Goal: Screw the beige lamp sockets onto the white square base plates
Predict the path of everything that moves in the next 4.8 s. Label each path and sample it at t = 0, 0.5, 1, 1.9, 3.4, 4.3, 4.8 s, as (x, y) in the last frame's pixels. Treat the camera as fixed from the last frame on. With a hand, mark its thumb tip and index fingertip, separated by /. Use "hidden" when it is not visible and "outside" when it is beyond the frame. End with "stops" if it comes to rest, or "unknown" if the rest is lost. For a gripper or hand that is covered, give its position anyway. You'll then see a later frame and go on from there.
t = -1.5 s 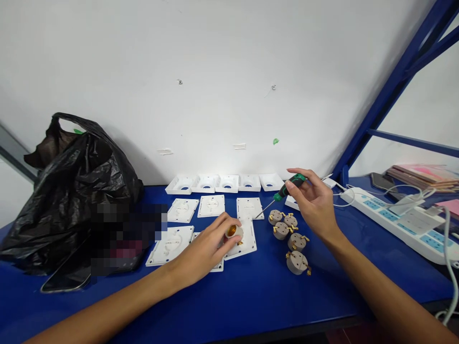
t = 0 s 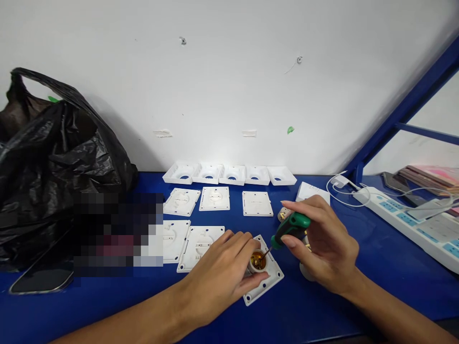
green and black screwdriver: (288, 230) (274, 215) (270, 222) (270, 219) (273, 218) (275, 225) (274, 223)
right hand: (280, 235)/(284, 202) (258, 218)/(264, 202) (273, 229)/(260, 206) (274, 223)/(261, 195) (283, 212)/(267, 195) (283, 224)/(267, 204) (283, 220)/(267, 203)

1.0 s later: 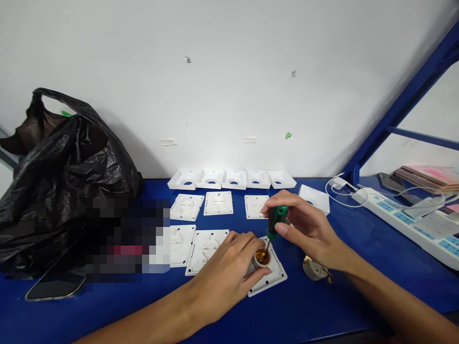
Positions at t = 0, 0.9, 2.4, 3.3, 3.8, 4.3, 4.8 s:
right hand: (277, 229)/(265, 207) (278, 223)/(265, 197) (286, 213)/(270, 198) (287, 224)/(271, 206) (287, 220)/(271, 205) (282, 223)/(267, 199) (282, 228)/(271, 203)

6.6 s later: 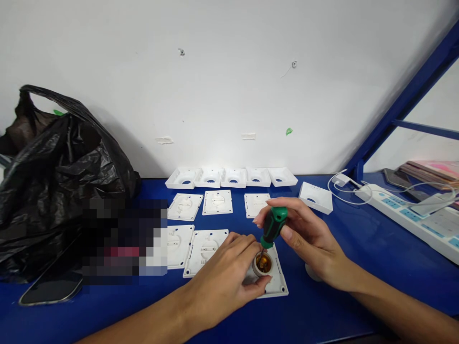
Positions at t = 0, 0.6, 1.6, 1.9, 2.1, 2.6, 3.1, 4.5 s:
green and black screwdriver: (273, 228) (273, 228) (270, 243) (270, 245) (268, 249) (271, 243) (272, 240) (273, 236)
right hand: (282, 232)/(269, 207) (280, 232)/(266, 209) (278, 258)/(265, 229) (271, 259)/(263, 230) (276, 262)/(258, 237) (279, 254)/(260, 228) (283, 249)/(263, 222) (281, 245)/(265, 217)

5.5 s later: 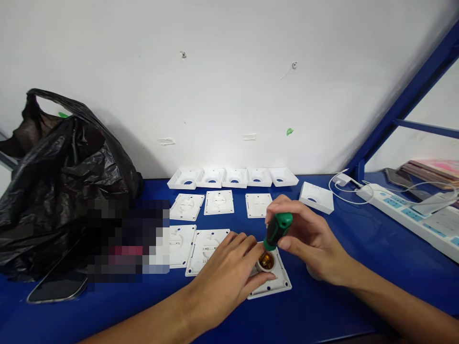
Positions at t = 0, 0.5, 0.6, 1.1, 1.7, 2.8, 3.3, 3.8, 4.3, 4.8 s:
green and black screwdriver: (277, 232) (276, 228) (274, 226) (275, 226) (276, 226) (299, 180) (311, 182) (311, 182) (318, 177) (319, 177)
beige lamp socket: (265, 262) (265, 260) (265, 260) (265, 260) (265, 260) (255, 244) (262, 236) (264, 218) (277, 224) (282, 226)
left hand: (273, 276)/(266, 260) (273, 276)/(266, 260) (274, 276)/(266, 260) (274, 276)/(265, 261) (274, 275)/(265, 261) (258, 254)/(264, 237) (270, 246)/(266, 229) (265, 227)/(272, 220) (273, 232)/(280, 221) (278, 231)/(279, 219)
right hand: (283, 245)/(273, 212) (283, 235)/(270, 205) (282, 229)/(265, 202) (283, 231)/(267, 206) (281, 232)/(268, 201) (304, 178)/(305, 154) (314, 178)/(314, 159) (314, 178)/(314, 158) (324, 172)/(327, 152) (322, 174)/(324, 153)

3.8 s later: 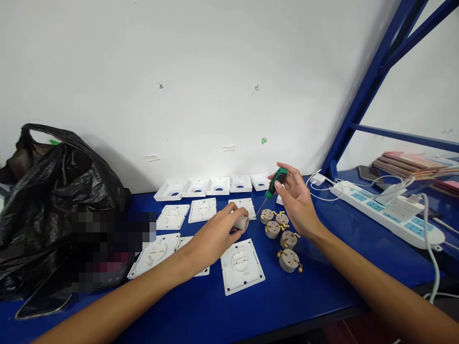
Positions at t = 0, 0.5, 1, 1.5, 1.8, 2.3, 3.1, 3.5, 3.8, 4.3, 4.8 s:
beige lamp socket: (241, 222) (253, 226) (259, 228) stops
white square base plate: (241, 266) (241, 266) (241, 266) (235, 253) (233, 248) (233, 251) stops
white square base plate: (154, 255) (154, 255) (154, 255) (154, 255) (154, 255) (154, 255) (154, 255) (145, 260) (146, 260) (153, 259) (153, 259)
white square base plate: (202, 210) (202, 210) (202, 210) (202, 210) (202, 210) (198, 210) (200, 221) stops
white square base plate: (243, 207) (243, 207) (243, 207) (243, 207) (243, 207) (229, 218) stops
left hand: (242, 229)/(248, 223) (250, 234)/(256, 223) (255, 232)/(257, 221) (241, 259)/(247, 242) (240, 251)/(242, 224) (232, 239)/(226, 216) (221, 232)/(212, 217) (215, 235)/(210, 221) (212, 234)/(205, 217) (241, 262)/(239, 230) (241, 270)/(240, 239)
right hand: (275, 182)/(276, 165) (282, 177)/(284, 159) (280, 178)/(282, 160) (274, 184)/(274, 167) (272, 185)/(273, 169) (269, 187)/(271, 172) (268, 187)/(273, 174) (268, 188)/(272, 174) (268, 189)/(272, 175) (270, 185)/(274, 172) (271, 185)/(276, 171)

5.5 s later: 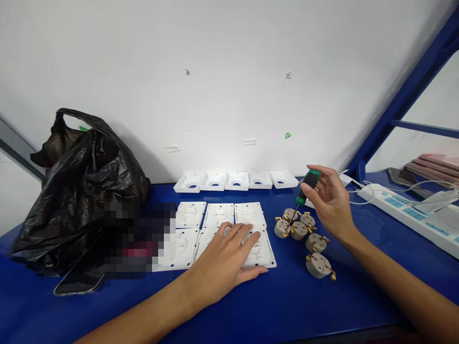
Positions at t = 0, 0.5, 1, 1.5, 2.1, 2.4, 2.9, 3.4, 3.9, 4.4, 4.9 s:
green and black screwdriver: (306, 190) (306, 193) (306, 196) (304, 194) (305, 193) (306, 193) (312, 189) (313, 189) (317, 185) (314, 188) (314, 188)
beige lamp socket: (318, 266) (318, 266) (318, 266) (318, 266) (318, 266) (318, 266) (318, 266) (318, 266) (316, 259) (306, 261) (300, 259)
left hand: (267, 270)/(260, 238) (266, 271)/(260, 238) (266, 271)/(260, 238) (265, 270)/(260, 238) (266, 270)/(261, 238) (268, 272)/(259, 236) (263, 268)/(255, 234) (269, 270)/(261, 232) (341, 295)/(342, 292) (331, 298)/(330, 290) (318, 287)/(325, 285)
right hand: (301, 186)/(307, 170) (298, 189)/(308, 172) (298, 198)/(307, 174) (305, 196)/(307, 168) (303, 195)/(306, 171) (303, 194)/(307, 171) (310, 189)/(315, 167) (310, 182)/(315, 166) (313, 178)/(318, 164) (310, 182)/(315, 166) (309, 183)/(315, 167)

